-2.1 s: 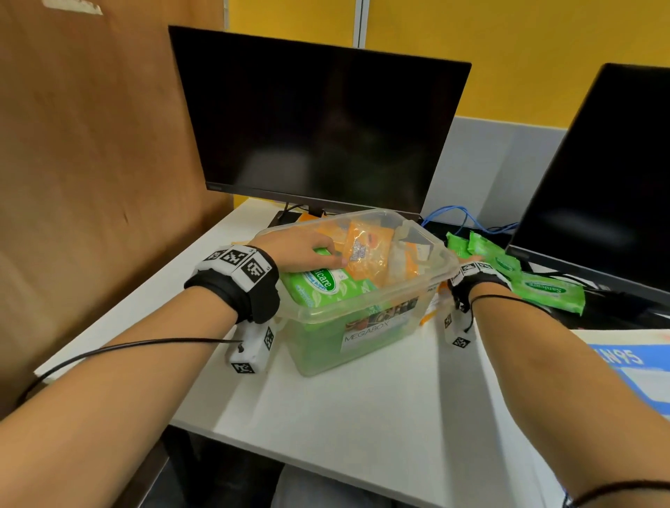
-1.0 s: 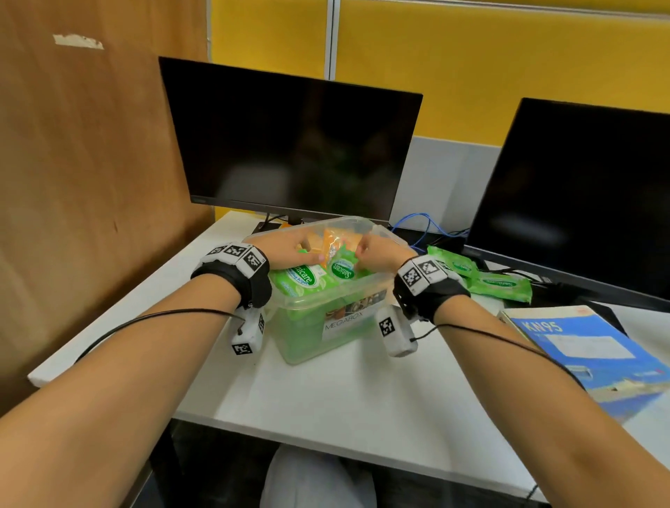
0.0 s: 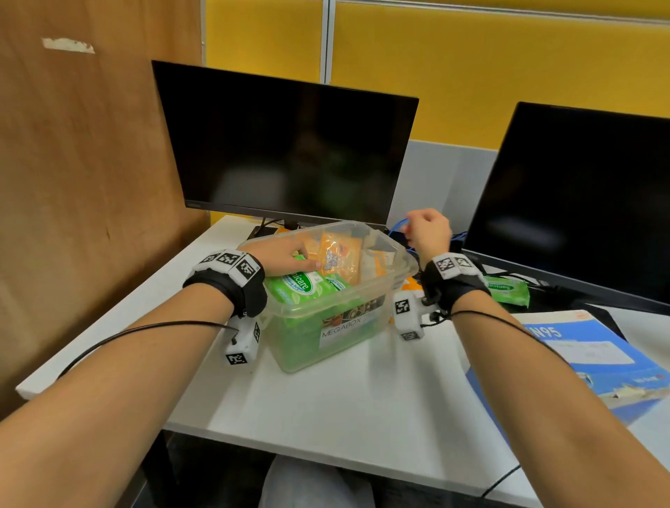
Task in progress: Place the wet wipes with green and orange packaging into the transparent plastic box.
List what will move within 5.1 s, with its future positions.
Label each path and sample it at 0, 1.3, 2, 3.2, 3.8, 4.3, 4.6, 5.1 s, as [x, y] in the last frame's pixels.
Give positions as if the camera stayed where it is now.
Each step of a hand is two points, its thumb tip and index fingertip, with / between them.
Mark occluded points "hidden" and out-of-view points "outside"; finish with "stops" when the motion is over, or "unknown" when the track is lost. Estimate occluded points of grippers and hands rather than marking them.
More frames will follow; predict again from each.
green wet wipes pack: hidden hidden [424, 277] [336, 278] stops
green wet wipes pack: [507, 290] [507, 290] [507, 290] [507, 290] [507, 290] [507, 290] [507, 290] [486, 282]
right hand: [412, 218]/[403, 220] [421, 243]/[427, 239] [406, 283]/[446, 270] [335, 284]/[354, 285] [343, 301]/[355, 294] [397, 204]/[386, 218] [451, 257]/[440, 267] [470, 287]/[493, 286]

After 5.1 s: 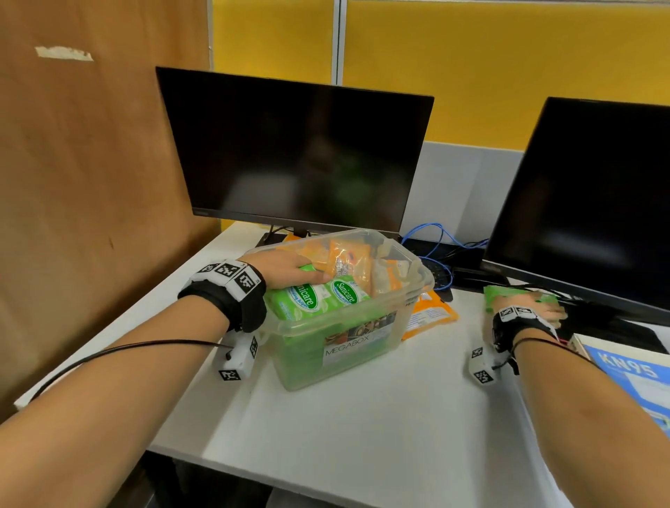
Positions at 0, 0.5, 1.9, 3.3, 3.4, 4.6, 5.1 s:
green wet wipes pack: [511, 294] [481, 286] [464, 287] [344, 282] [345, 284] [346, 284] [348, 288]
left hand: [331, 275]/[317, 278] [334, 272]/[322, 276] [332, 271]/[317, 280] [328, 266]/[316, 264] [328, 268]/[318, 269] [334, 273]/[320, 283] [332, 274]/[325, 278]
right hand: [492, 299]/[519, 298] [486, 304]/[523, 301] [435, 299]/[453, 298] [335, 294]/[363, 293] [342, 299]/[363, 298] [337, 296]/[362, 288] [341, 284]/[362, 276]

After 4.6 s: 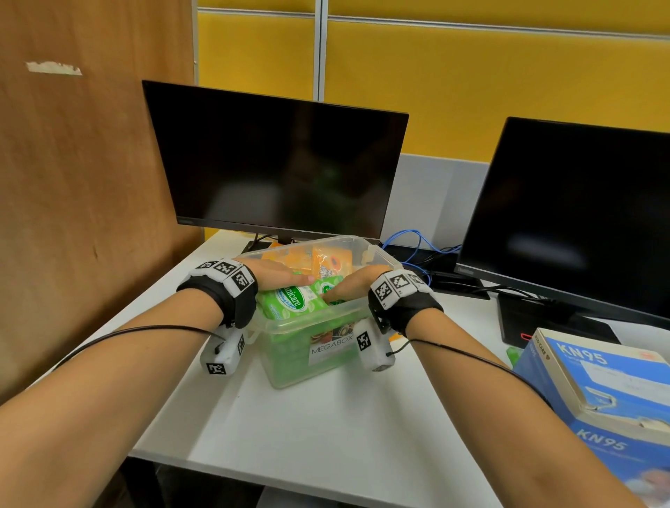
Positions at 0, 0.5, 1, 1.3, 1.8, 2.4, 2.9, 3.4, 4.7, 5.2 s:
green wet wipes pack: [514, 355] [514, 355] [514, 355] [514, 355] [514, 355] [495, 354] [478, 353] [480, 275] [348, 309] [317, 334]
left hand: [317, 278]/[304, 288] [315, 278]/[309, 283] [316, 278]/[310, 276] [316, 276]/[311, 275] [315, 276]/[307, 272] [326, 286]/[318, 281] [330, 286]/[321, 283] [329, 285]/[321, 282] [330, 295]/[316, 283] [272, 252]/[270, 244]
right hand: [320, 300]/[344, 292] [324, 288]/[344, 281] [407, 317]/[403, 298] [396, 340]/[400, 309] [423, 326]/[438, 311] [506, 366]/[525, 355] [438, 350]/[473, 340] [447, 275]/[487, 274] [324, 291]/[351, 284] [368, 251]/[378, 245]

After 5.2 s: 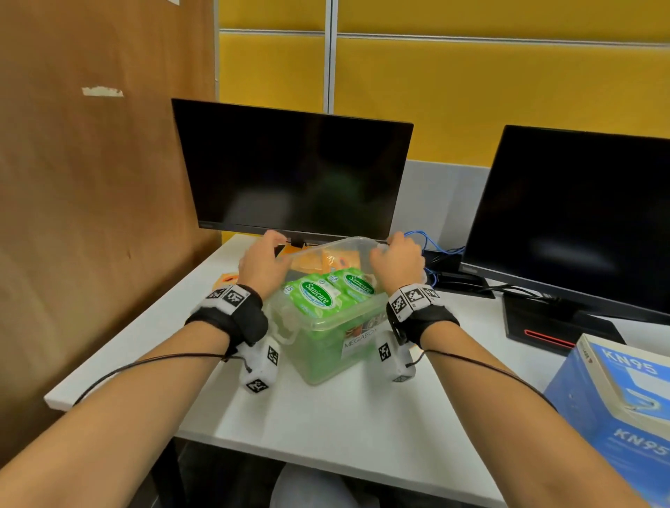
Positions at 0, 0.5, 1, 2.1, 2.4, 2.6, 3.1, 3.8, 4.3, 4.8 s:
transparent plastic box: [333, 313] [326, 320] [299, 309] [304, 305] [304, 305] [304, 305] [304, 305] [304, 305] [304, 305] [317, 307]
pair of orange wet wipes packs: [427, 310] [427, 310] [427, 310] [415, 319] [417, 282] [401, 247] [313, 255] [304, 272] [310, 273] [385, 272]
left hand: [288, 250]/[286, 243] [278, 266]/[262, 261] [334, 283]/[327, 290] [346, 288]/[335, 280] [346, 259]/[344, 272] [324, 231]/[330, 253] [291, 233]/[319, 233] [296, 278]/[290, 260] [282, 259]/[282, 262] [274, 265]/[263, 257]
right hand: [377, 250]/[386, 245] [392, 265]/[388, 267] [400, 264]/[403, 268] [422, 323]/[420, 312] [424, 265]/[432, 260] [404, 223]/[414, 220] [302, 252]/[296, 253] [318, 286]/[311, 272] [295, 284]/[324, 271] [372, 267]/[384, 250]

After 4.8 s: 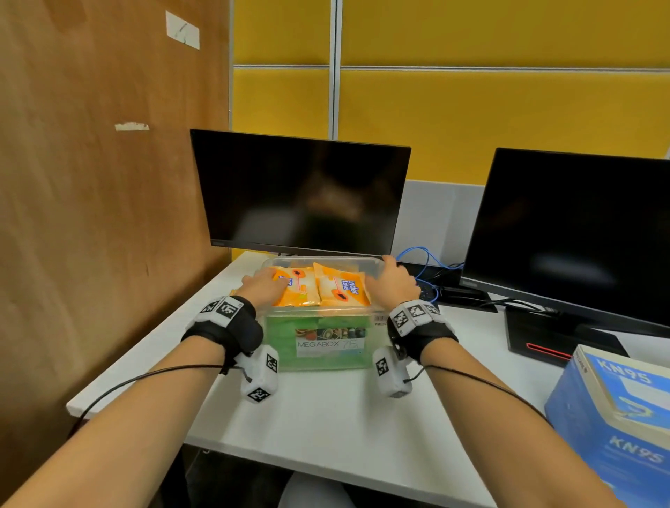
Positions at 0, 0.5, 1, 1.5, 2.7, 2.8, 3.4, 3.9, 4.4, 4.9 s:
transparent plastic box: [322, 316] [395, 316] [392, 308] [391, 307] [389, 305] [389, 305] [421, 325] [425, 327] [411, 326] [393, 322]
orange wet wipes pack: [238, 304] [238, 304] [238, 304] [269, 284] [315, 362] stops
orange wet wipes pack: hidden [297, 272] [297, 272] [297, 272] [291, 273] [288, 275] [322, 303] [279, 314] [292, 323] [308, 314]
orange wet wipes pack: hidden [319, 271] [319, 271] [319, 271] [319, 271] [319, 271] [319, 271] [355, 317] [321, 310] [314, 299]
left hand: [282, 277]/[272, 270] [350, 266]/[347, 265] [301, 295]/[292, 281] [278, 313]/[280, 297] [312, 282]/[313, 280] [316, 281]/[315, 280] [320, 304]/[319, 299] [352, 303]/[350, 307] [275, 329]/[271, 306] [309, 316]/[301, 322]
right hand: [374, 278]/[386, 262] [420, 279]/[446, 266] [429, 276]/[450, 273] [426, 272]/[451, 271] [424, 268]/[450, 268] [428, 269]/[453, 268] [479, 295]/[488, 280] [479, 294]/[488, 279] [466, 296]/[480, 284] [446, 292]/[466, 276]

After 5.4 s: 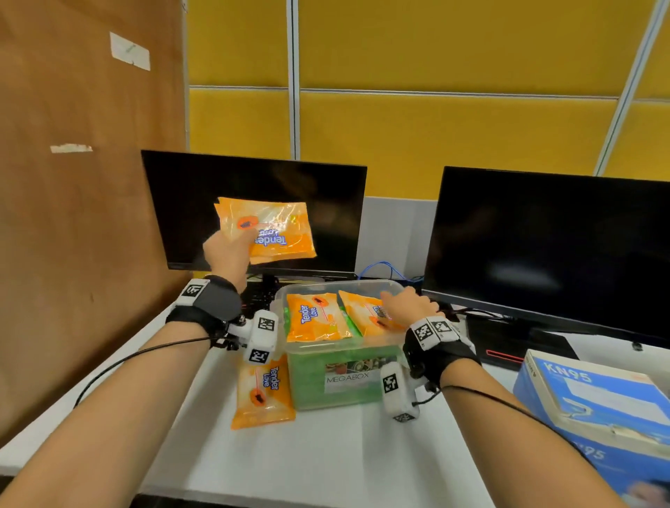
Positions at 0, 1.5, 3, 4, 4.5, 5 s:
orange wet wipes pack: [263, 390] [263, 390] [263, 390] [316, 259] [349, 271] [329, 262]
orange wet wipes pack: [267, 230] [409, 232] [365, 312] stops
left hand: [259, 231]/[252, 228] [374, 282]/[370, 265] [257, 333]/[240, 320] [304, 230]/[301, 226] [335, 264]/[312, 257] [324, 299]/[320, 274]
right hand: [383, 292]/[405, 296] [429, 231]/[435, 223] [378, 302]/[387, 293] [380, 293]/[390, 290] [368, 264]/[366, 264] [348, 242]/[336, 243]

